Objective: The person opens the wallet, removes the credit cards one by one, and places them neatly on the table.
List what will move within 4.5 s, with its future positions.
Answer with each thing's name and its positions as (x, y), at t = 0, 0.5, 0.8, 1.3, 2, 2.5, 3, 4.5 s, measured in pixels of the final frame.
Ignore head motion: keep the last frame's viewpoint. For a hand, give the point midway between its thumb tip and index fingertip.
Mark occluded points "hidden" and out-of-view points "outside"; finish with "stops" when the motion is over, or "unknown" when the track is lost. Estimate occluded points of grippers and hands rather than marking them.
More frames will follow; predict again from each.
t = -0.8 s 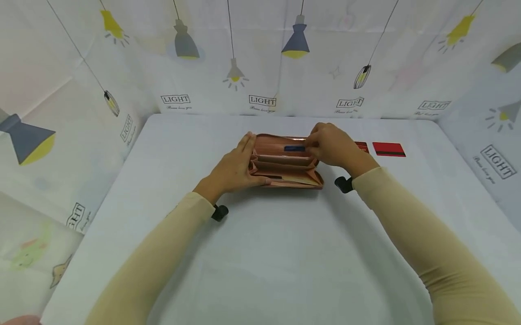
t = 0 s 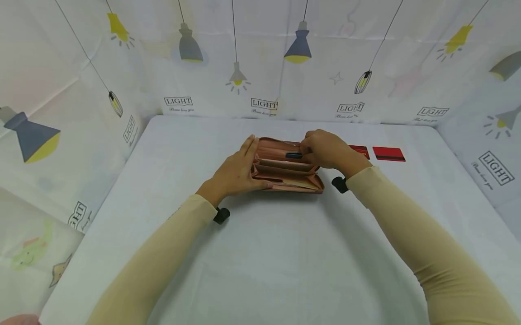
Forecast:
blue VIP card: (296, 155) (295, 154) (300, 149) (303, 142) (360, 145) (362, 166) (359, 167) hidden
right hand: (310, 161) (308, 157) (312, 146) (320, 142) (375, 138) (374, 157) (370, 160) (314, 153)

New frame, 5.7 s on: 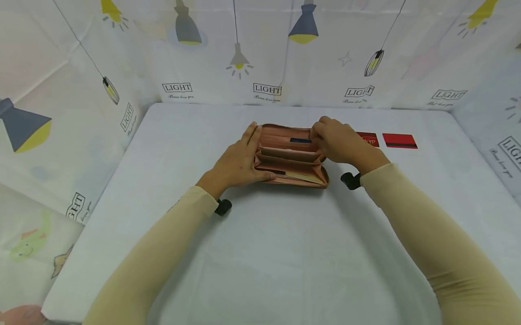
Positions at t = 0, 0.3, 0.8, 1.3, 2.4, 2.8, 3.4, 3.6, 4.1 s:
blue VIP card: (302, 140) (307, 135) (315, 124) (393, 125) (404, 155) (400, 157) stops
right hand: (319, 141) (322, 133) (332, 120) (406, 115) (415, 148) (416, 145) (375, 126) (344, 137) (311, 178)

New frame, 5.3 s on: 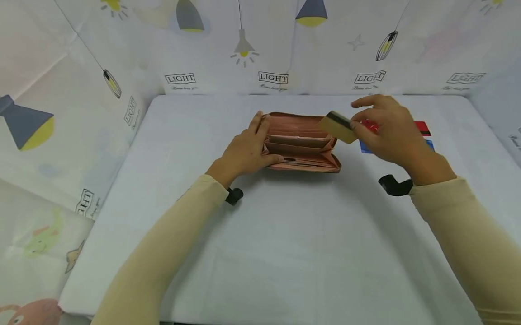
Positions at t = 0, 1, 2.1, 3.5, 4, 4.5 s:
gold card with black stripe: (339, 127) (395, 158) (386, 168) (401, 176) stops
right hand: (357, 125) (400, 146) (388, 154) (299, 159) (301, 154) (296, 150)

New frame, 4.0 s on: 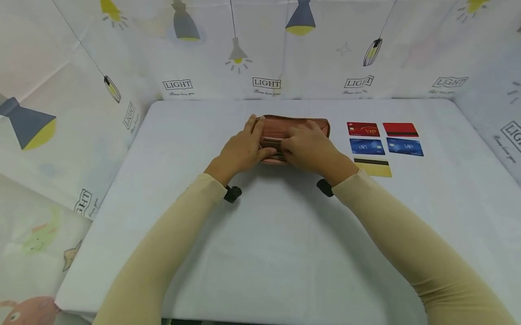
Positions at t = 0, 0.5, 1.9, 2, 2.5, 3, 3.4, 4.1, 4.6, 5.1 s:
red VIP card: (279, 154) (279, 153) (289, 147) (289, 148) (313, 128) (340, 120) (381, 118) (402, 149) (416, 169) (414, 170)
right hand: (291, 154) (287, 151) (305, 142) (305, 143) (335, 122) (364, 112) (405, 114) unknown

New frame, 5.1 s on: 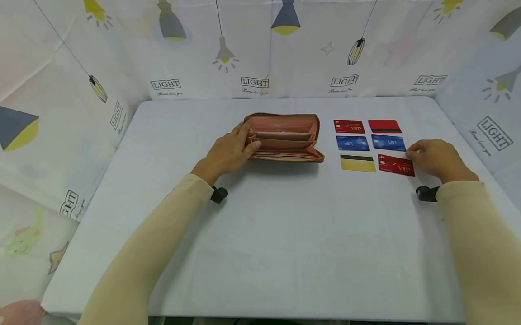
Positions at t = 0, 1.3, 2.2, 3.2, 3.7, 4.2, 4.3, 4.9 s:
silver card with black stripe: hidden hidden hidden (271, 141) (279, 126) (303, 116) (310, 114) (345, 114)
right hand: (409, 155) (292, 153) (282, 152) (288, 138) (305, 122) (332, 111) (338, 109) (375, 110)

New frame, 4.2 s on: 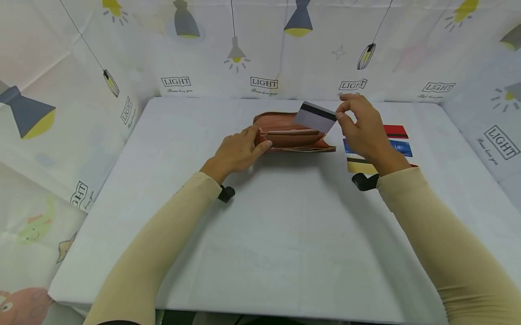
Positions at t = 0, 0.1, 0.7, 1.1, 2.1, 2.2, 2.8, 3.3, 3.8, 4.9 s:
silver card with black stripe: (316, 117) (323, 116) (359, 118) (375, 133) (379, 190) (379, 190) (368, 186) stops
silver card with black stripe: hidden hidden hidden hidden hidden hidden hidden hidden (291, 159) (308, 142)
right hand: (342, 113) (349, 112) (385, 114) (396, 129) (391, 179) (390, 179) (386, 171) (341, 151) (310, 159) (326, 142)

